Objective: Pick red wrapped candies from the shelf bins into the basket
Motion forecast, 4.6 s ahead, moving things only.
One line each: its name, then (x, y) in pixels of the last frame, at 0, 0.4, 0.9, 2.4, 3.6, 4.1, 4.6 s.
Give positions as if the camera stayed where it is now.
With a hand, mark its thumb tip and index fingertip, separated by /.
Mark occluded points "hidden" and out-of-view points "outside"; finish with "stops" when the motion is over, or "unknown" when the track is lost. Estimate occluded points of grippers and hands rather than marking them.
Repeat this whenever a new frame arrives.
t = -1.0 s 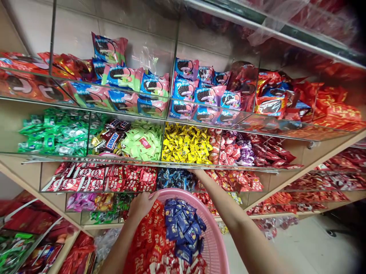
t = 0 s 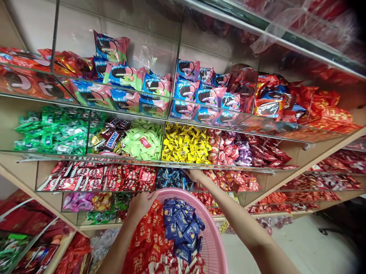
blue wrapped candy: hidden (187, 189) (184, 227) hidden hidden hidden hidden
right hand: (183, 170)/(183, 168) (188, 194)/(192, 201) (181, 218)/(180, 230) (198, 180)/(195, 178) (172, 199)/(173, 202) (180, 172)/(180, 171) unknown

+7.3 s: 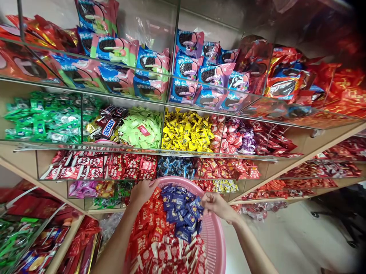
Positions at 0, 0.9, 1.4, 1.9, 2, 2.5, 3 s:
blue wrapped candy: hidden hidden hidden hidden hidden (198, 184) (186, 222)
right hand: (200, 203)/(204, 205) (189, 163)/(187, 160) unknown

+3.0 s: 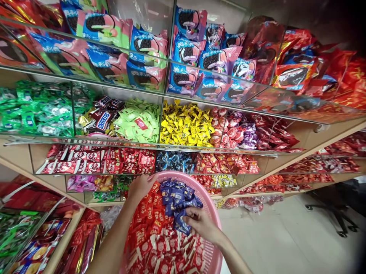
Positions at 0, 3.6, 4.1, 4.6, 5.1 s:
pink plastic basket: (171, 230) (172, 222) (172, 226) stops
blue wrapped candy: hidden hidden (183, 174) (175, 178) (182, 173)

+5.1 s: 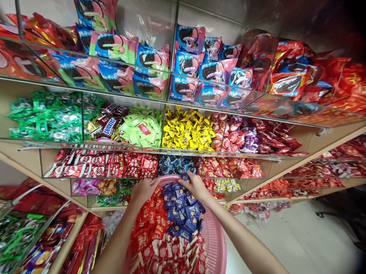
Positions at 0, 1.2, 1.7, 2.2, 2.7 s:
pink plastic basket: (174, 231) (176, 207) (176, 204) (177, 208) (175, 225)
right hand: (180, 182)/(185, 183) (184, 156)/(179, 153) unknown

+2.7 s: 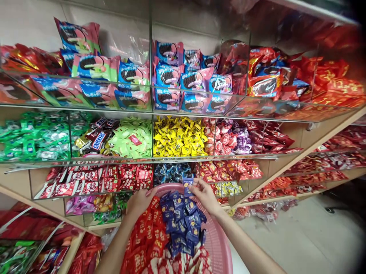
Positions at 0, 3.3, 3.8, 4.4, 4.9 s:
pink plastic basket: (176, 238) (176, 244) (177, 242) (175, 250) (175, 255)

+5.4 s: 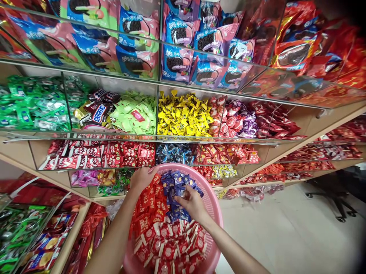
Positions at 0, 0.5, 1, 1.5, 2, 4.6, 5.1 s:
pink plastic basket: (173, 222) (173, 223) (173, 224) (173, 224) (173, 223) (170, 215) (170, 213)
left hand: (158, 168)/(151, 177) (158, 167)/(151, 176) (158, 167)/(150, 177) (158, 168)/(151, 175) (158, 167)/(151, 175) (141, 185)/(142, 179) (142, 185)/(144, 179)
right hand: (176, 197)/(183, 198) (194, 189)/(198, 190) (185, 194)/(186, 191) (169, 198)/(171, 192) (169, 209)/(171, 209) (180, 139)/(180, 136) unknown

